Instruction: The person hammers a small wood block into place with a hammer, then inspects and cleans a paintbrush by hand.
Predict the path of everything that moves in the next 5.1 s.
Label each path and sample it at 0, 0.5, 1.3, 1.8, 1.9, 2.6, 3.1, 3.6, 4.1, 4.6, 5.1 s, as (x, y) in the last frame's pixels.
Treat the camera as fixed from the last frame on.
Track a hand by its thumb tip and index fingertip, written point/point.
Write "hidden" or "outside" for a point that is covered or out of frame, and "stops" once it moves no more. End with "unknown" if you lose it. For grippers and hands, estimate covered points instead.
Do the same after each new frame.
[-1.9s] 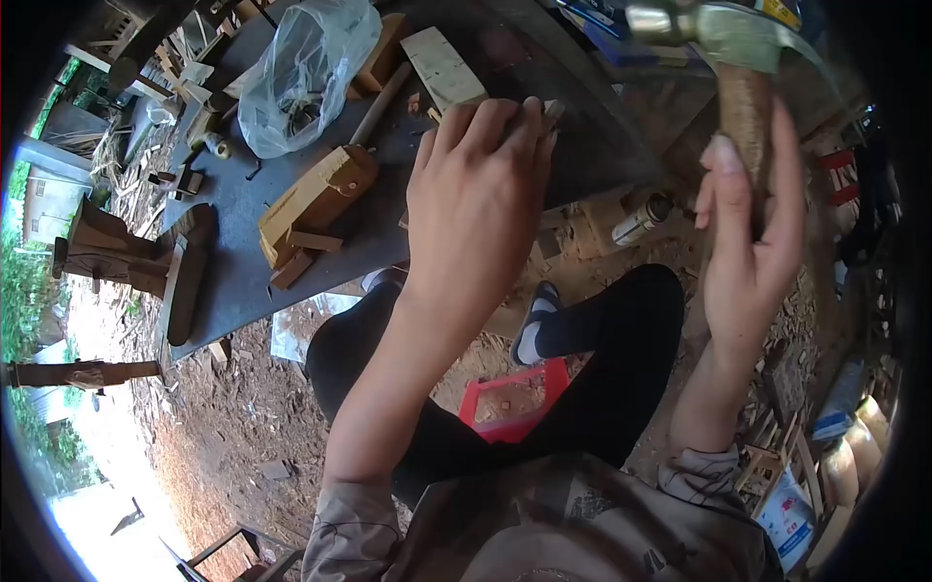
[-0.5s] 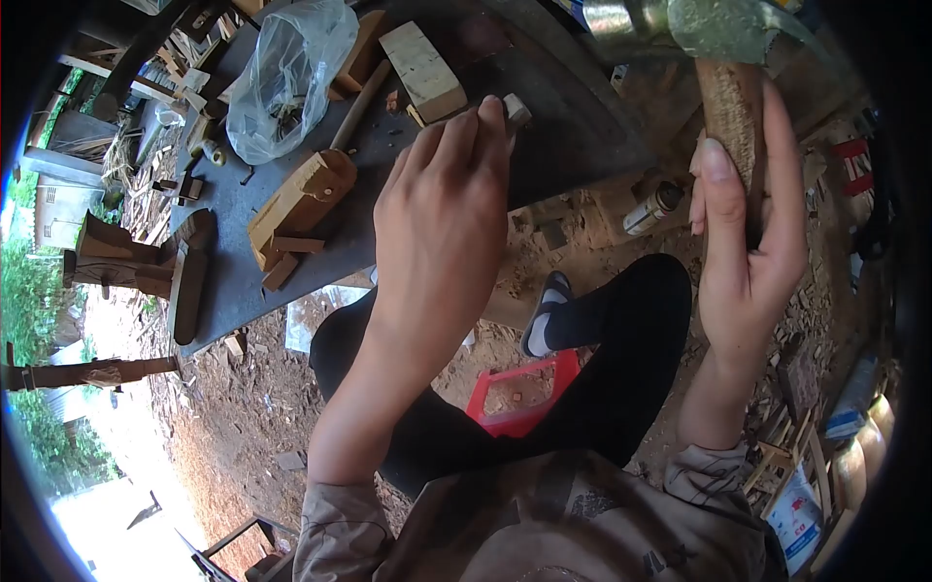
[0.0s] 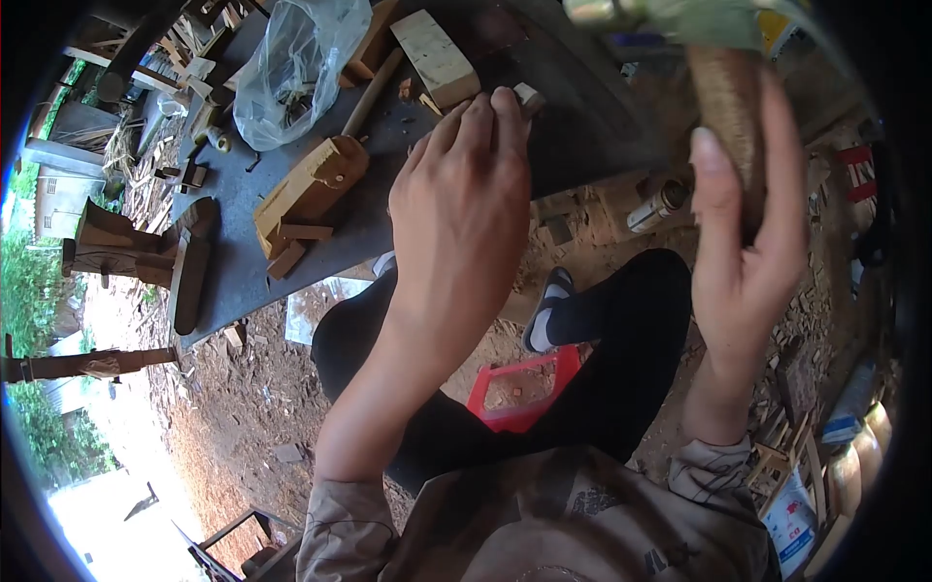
claw hammer with wooden handle: (728, 113) (712, 106) (637, 122) (732, 183) (726, 186) (674, 144) (664, 142) (669, 145) (652, 150) (661, 160) (716, 156)
small brown wood block: (526, 100) (526, 97) (518, 111) (547, 127) (547, 127) (538, 128) (533, 129) (537, 127) (529, 122) stops
left hand: (500, 150)/(498, 104) (501, 142)/(499, 115) (517, 124)/(502, 111) (522, 126)/(516, 95) (522, 130)/(515, 91) (534, 148)/(514, 120) (529, 148)/(508, 116) (534, 145)/(515, 117) (526, 147)/(506, 115) (524, 152)/(505, 119) (524, 155)/(502, 114)
right hand: (705, 148)/(731, 71) (678, 139)/(704, 61) (635, 158)/(639, 74) (720, 202)/(743, 134) (714, 204)/(735, 133) (670, 169)/(677, 87) (658, 164)/(659, 82) (659, 164)/(666, 88) (659, 166)/(676, 90) (659, 183)/(669, 105) (705, 176)/(732, 100)

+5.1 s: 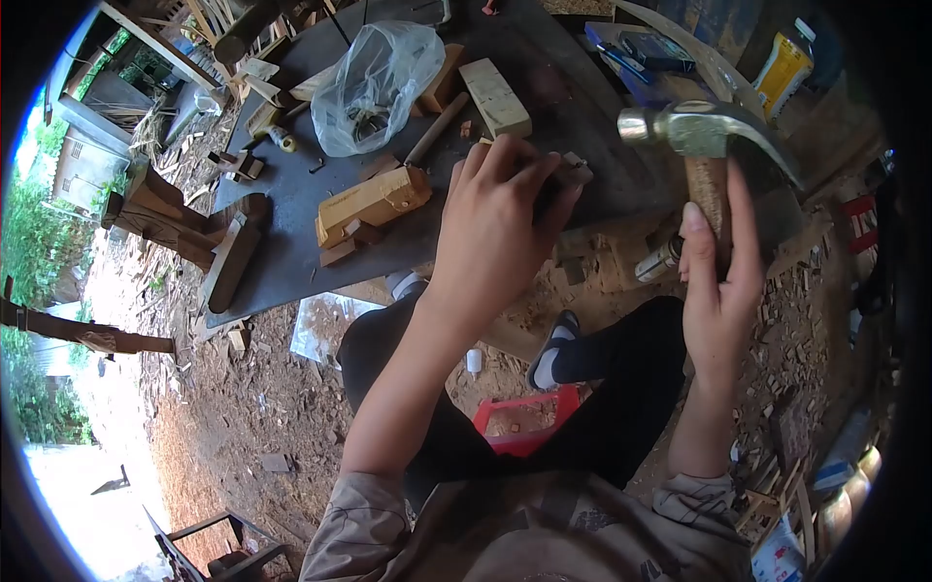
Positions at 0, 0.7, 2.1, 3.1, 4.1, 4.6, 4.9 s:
claw hammer with wooden handle: (708, 201) (705, 216) (409, 236) (412, 240) (395, 254) (391, 247) (412, 246)
small brown wood block: (572, 170) (501, 128) (326, 202) (325, 205) (332, 204) stops
left hand: (566, 194)/(552, 161) (495, 169)/(482, 119) (332, 218)/(303, 184) (327, 226)/(314, 191) (331, 224)/(319, 188) stops
right hand: (699, 216)/(723, 159) (690, 224)/(714, 175) (409, 266)/(411, 179) (375, 293)/(405, 171) (407, 286)/(444, 182) (406, 270)/(415, 180) (412, 275)/(423, 183)

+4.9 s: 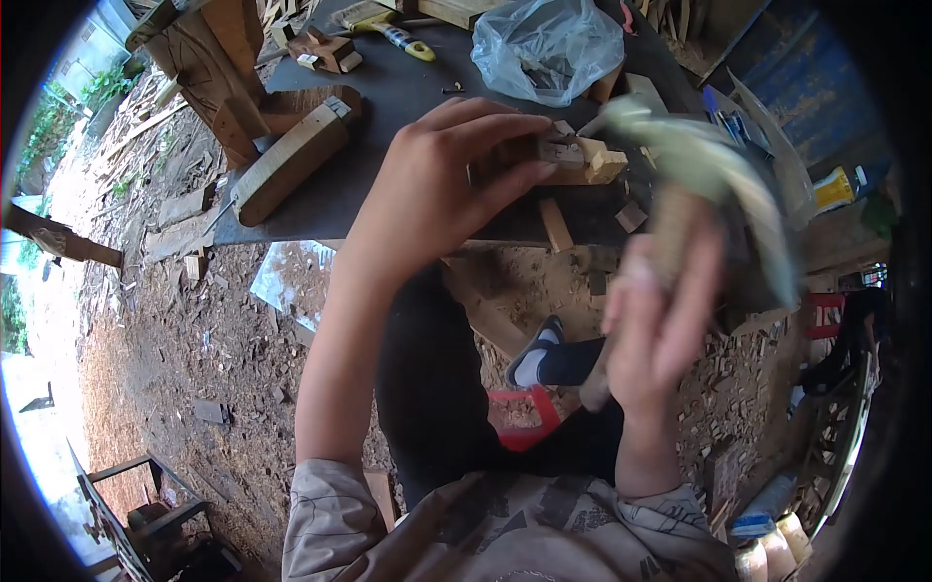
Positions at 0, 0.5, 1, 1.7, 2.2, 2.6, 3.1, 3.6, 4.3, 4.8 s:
claw hammer with wooden handle: (667, 240) (632, 229) (643, 227) (760, 246) (727, 217) (701, 128) (694, 126) (723, 191) stops
small brown wood block: (561, 150) (562, 152) (559, 152) (558, 148) (563, 155) (558, 167) (547, 165) (541, 143) (530, 125) (546, 121)
left hand: (539, 174)/(541, 124) (544, 172)/(543, 123) (541, 173)/(540, 122) (541, 175)/(541, 124) (548, 182)/(543, 126) (550, 199)/(540, 133) (541, 185)/(528, 133) (534, 171)/(520, 124) (520, 145)/(519, 107) (524, 140)/(519, 111)
right hand: (647, 266)/(697, 192) (651, 256)/(705, 178) (645, 254)/(676, 170) (713, 271)/(768, 183) (730, 228)/(753, 190) (709, 167)/(722, 128) (701, 158)/(708, 118) (560, 93)/(551, 55) (549, 134)/(546, 90) (557, 133)/(559, 99)

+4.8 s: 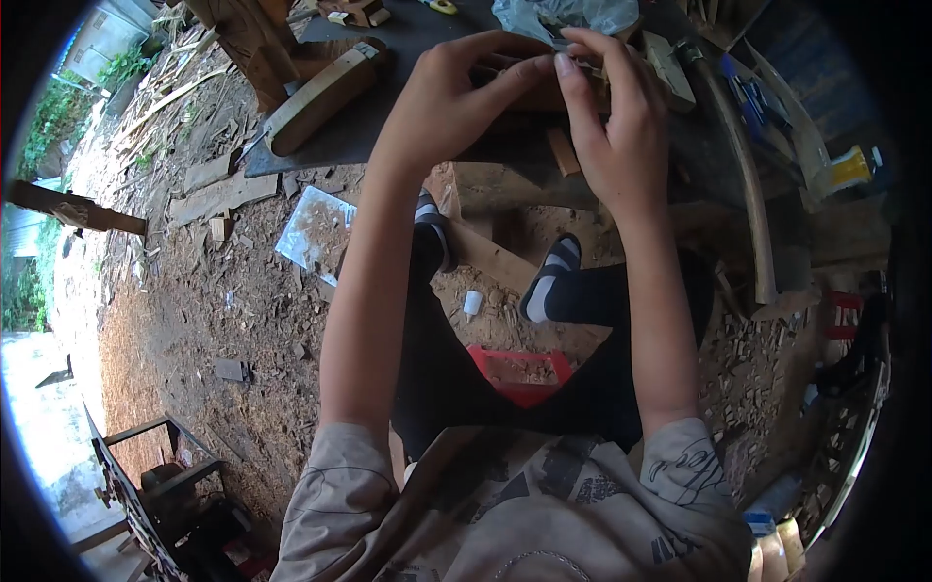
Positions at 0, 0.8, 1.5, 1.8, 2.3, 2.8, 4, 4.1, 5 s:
yellow-brown wooden assembly with nails: (542, 90) (542, 90) (542, 90) (542, 90) (542, 90) (542, 90) (542, 90) (542, 90) (519, 60)
left hand: (539, 71)/(536, 50) (549, 78)/(535, 52) (536, 76)/(539, 53) (551, 76)/(548, 50) (540, 76)/(536, 54) (543, 77)/(540, 52) (526, 14)/(520, 5) (520, 42)/(515, 32) (529, 69)/(531, 25)
right hand: (568, 63)/(570, 36) (561, 67)/(563, 51) (570, 71)/(570, 55) (583, 72)/(586, 55) (592, 70)/(596, 46) (593, 69)/(597, 45) (617, 21)/(591, 4) (629, 47)/(603, 29) (561, 49)/(573, 30)

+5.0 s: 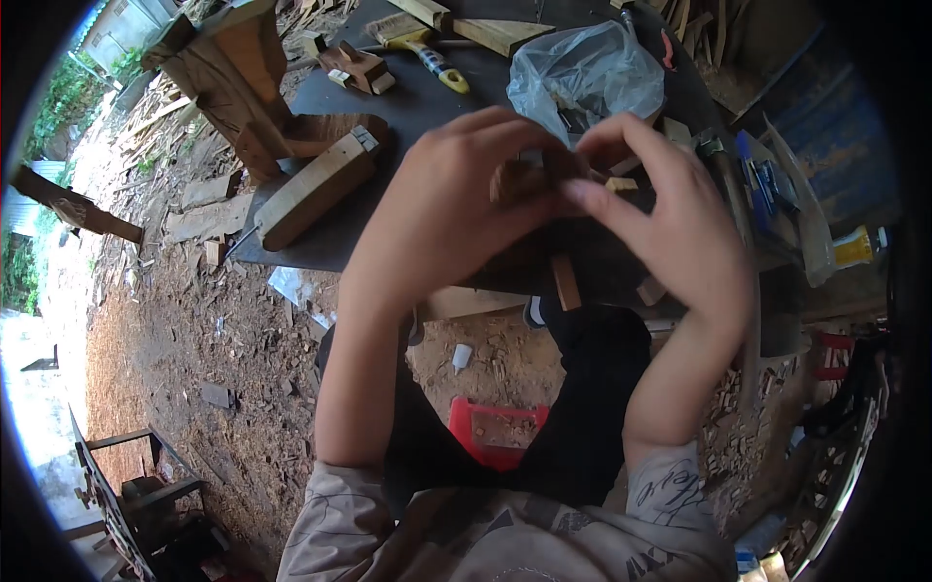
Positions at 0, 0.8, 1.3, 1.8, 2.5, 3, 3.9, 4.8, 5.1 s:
small brown wood block: (565, 170) (558, 166) (548, 161) (547, 164) (544, 174) (543, 175) (528, 175) (545, 191) (536, 162)
yellow-brown wooden assembly with nails: (532, 185) (519, 188) (505, 180) (504, 185) (514, 182) (505, 185) (493, 179) (504, 185) (510, 157)
left hand: (542, 200)/(551, 141) (536, 213)/(522, 156) (524, 207)/(511, 153) (525, 206)/(509, 155) (525, 206)/(519, 145) (524, 214)/(513, 151) (505, 199)/(500, 143) (518, 213)/(517, 156) (505, 202)/(492, 146)
right hand: (581, 183)/(597, 151) (542, 181)/(545, 146) (522, 163)/(526, 145) (523, 168)/(529, 150) (577, 154)/(575, 141) (564, 161)/(568, 153) (536, 192)/(544, 146) (547, 205)/(557, 186) (544, 186)/(579, 168)

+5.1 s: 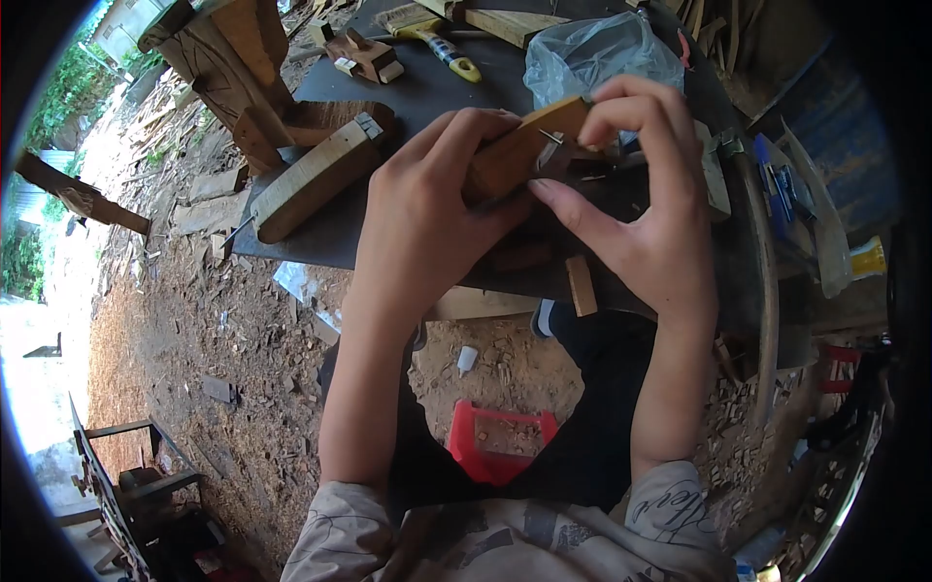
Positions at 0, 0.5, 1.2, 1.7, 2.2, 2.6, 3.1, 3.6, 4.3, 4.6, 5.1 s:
small brown wood block: (553, 153) (558, 146) (566, 131) (581, 121) (619, 149) hidden hidden hidden hidden hidden hidden
yellow-brown wooden assembly with nails: (524, 147) (523, 128) (522, 138) (523, 126) (535, 127) (560, 144) (565, 141) (582, 162) (573, 164) (570, 163) (565, 162)
left hand: (519, 196)/(505, 133) (510, 171)/(498, 111) (516, 187)/(497, 120) (510, 177)/(502, 107) (506, 171)/(516, 104) (552, 204)/(547, 99) (566, 200)/(544, 88) (612, 205)/(555, 135) (604, 203)/(567, 149) (605, 201)/(574, 155) (590, 187)/(574, 153)
right hand: (562, 178)/(601, 159) (535, 195)/(596, 182) (557, 170)/(581, 151) (590, 139)/(583, 155) (627, 121)/(617, 137) (627, 116)/(603, 145) (627, 120)/(617, 149) (655, 146)/(641, 164) (675, 151)/(632, 167) (674, 157)/(627, 168) (669, 157)/(619, 167)

